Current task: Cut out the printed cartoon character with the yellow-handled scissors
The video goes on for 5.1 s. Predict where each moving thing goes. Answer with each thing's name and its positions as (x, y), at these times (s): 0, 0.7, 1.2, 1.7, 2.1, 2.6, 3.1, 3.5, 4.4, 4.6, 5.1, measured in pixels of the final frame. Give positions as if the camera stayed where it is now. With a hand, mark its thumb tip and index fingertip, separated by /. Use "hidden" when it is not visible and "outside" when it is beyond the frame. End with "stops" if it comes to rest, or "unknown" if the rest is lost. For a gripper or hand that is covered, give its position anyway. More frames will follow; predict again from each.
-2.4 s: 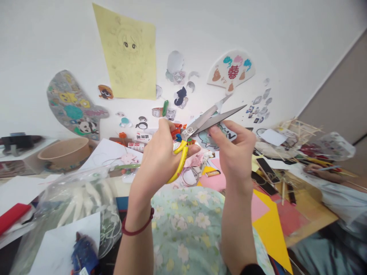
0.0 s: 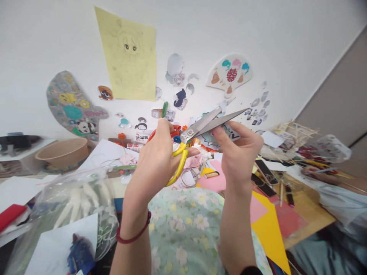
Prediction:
printed cartoon character paper: (217, 133) (217, 133) (218, 134) (220, 135) (222, 136) (224, 136) (225, 136) (226, 135) (233, 133) (234, 132) (236, 132)
left hand: (189, 146)/(174, 136) (191, 147)/(174, 135) (194, 149)/(175, 138) (196, 149)/(176, 139) (193, 149)/(176, 138) (192, 148)/(175, 139) (191, 148)/(176, 138) (190, 147)/(177, 137) (193, 150)/(177, 141) (192, 151)/(177, 142) (189, 151)/(177, 145)
right hand: (212, 127)/(214, 123) (210, 129)/(215, 121) (212, 130)/(215, 125) (213, 130)/(217, 124) (214, 130)/(221, 123) (216, 131)/(224, 126) (218, 130)/(226, 125) (220, 130)/(226, 125) (224, 128)/(231, 132) (225, 129)/(232, 130) (229, 128)/(235, 130)

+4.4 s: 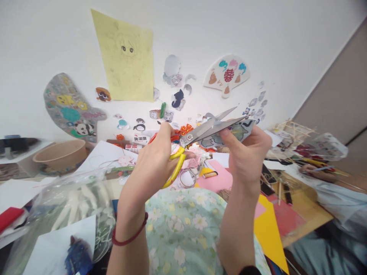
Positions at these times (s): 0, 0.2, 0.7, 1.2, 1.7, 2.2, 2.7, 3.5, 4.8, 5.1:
printed cartoon character paper: (227, 133) (229, 132) (230, 132) (232, 128) (234, 127) (237, 127) (240, 127) (242, 129) (243, 130) (244, 126)
left hand: (189, 151)/(174, 141) (188, 151)/(174, 143) (185, 152)/(173, 146) (188, 148)/(174, 142) (197, 153)/(171, 139) (197, 152)/(173, 141) (190, 152)/(174, 143) stops
right hand: (219, 128)/(226, 132) (219, 129)/(227, 130) (223, 128)/(229, 130) (214, 129)/(220, 128) (212, 129)/(217, 132) (214, 132)/(219, 131) (216, 132)/(221, 130) (219, 134)/(225, 135) (223, 135)/(227, 138) (233, 127)/(229, 132)

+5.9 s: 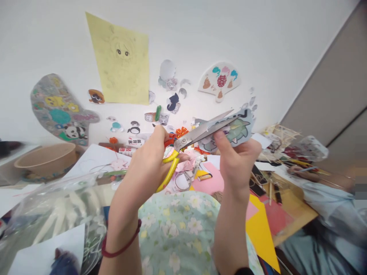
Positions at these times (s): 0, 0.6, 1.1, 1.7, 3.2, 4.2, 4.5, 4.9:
yellow and red handled scissors: (182, 142) (185, 140) (189, 141) (193, 140) (192, 142) (196, 146) stops
printed cartoon character paper: (231, 130) (233, 130) (237, 132) (239, 134) (249, 132) (253, 138) stops
left hand: (183, 151)/(167, 147) (183, 151)/(168, 147) (187, 151)/(173, 148) (193, 150)/(177, 149) (192, 154)/(176, 145) (194, 153)/(182, 148) stops
right hand: (216, 132)/(214, 137) (216, 131)/(215, 135) (218, 130)/(218, 136) (219, 130)/(219, 130) (235, 134)/(233, 146) (235, 141)/(235, 156) (234, 141)/(236, 157) (236, 143)/(236, 154)

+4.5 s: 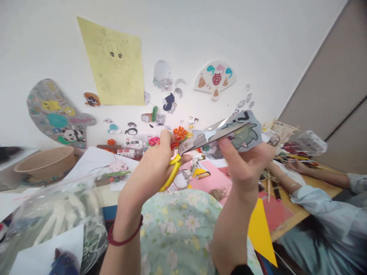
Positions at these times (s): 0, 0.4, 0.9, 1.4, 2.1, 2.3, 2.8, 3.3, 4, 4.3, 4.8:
printed cartoon character paper: (236, 134) (237, 135) (237, 136) (231, 127) (224, 128) (227, 128) (231, 131) (235, 133) (234, 130) stops
left hand: (182, 154)/(174, 148) (183, 155)/(172, 150) (186, 155)/(170, 152) (180, 157)/(170, 147) (185, 153)/(168, 140) (185, 155)/(168, 140) (180, 157)/(168, 141) (187, 158)/(167, 143) (182, 161)/(170, 142) (177, 160)/(169, 143) (177, 160)/(170, 144)
right hand: (219, 139)/(221, 154) (221, 141)/(221, 151) (221, 141)/(221, 148) (213, 137)/(218, 140) (206, 137)/(210, 147) (210, 138)/(216, 152) (212, 141)/(219, 157) (215, 142)/(223, 157) (211, 139)/(220, 159) stops

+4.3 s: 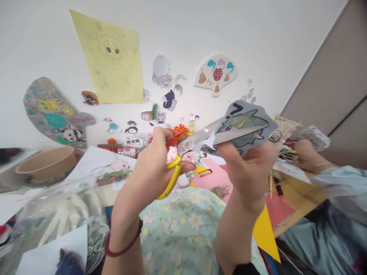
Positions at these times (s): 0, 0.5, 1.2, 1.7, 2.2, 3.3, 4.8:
yellow and red handled scissors: (187, 144) (186, 144) (185, 144) (184, 144) (185, 145) (193, 151) (193, 150)
printed cartoon character paper: (244, 128) (241, 127) (239, 127) (239, 128) (238, 127) (248, 134) (252, 133)
left hand: (180, 160)/(171, 142) (180, 160)/(172, 143) (182, 156)/(173, 142) (182, 156)/(172, 143) (181, 157)/(173, 145) (196, 161)/(178, 148) (188, 163)/(178, 148)
right hand: (217, 138)/(226, 158) (215, 137)/(225, 158) (214, 137)/(223, 155) (214, 136)/(218, 151) (214, 137)/(221, 151) (222, 151)/(232, 160) (231, 145)/(243, 159)

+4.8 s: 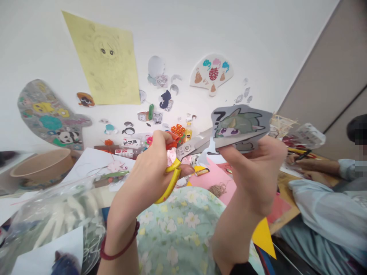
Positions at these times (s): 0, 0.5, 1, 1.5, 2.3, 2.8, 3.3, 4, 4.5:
yellow and red handled scissors: (186, 149) (185, 150) (185, 150) (185, 151) (185, 150) (183, 143) (176, 140) stops
printed cartoon character paper: (240, 130) (238, 131) (237, 133) (236, 133) (237, 132) (232, 123) (221, 114) (202, 135) (202, 134)
left hand: (181, 161)/(170, 147) (183, 161)/(170, 147) (189, 161)/(170, 148) (192, 160)/(171, 149) (190, 160)/(169, 150) (181, 158)/(166, 141) (186, 157)/(162, 138) (183, 154)/(157, 136) (183, 154)/(156, 138)
right hand: (220, 143)/(231, 156) (217, 143)/(226, 159) (219, 146)/(221, 157) (222, 149)/(227, 161) (218, 142)/(221, 153) (210, 137)/(222, 155) (214, 127)/(205, 110) (197, 136)/(208, 153) (199, 135)/(205, 147)

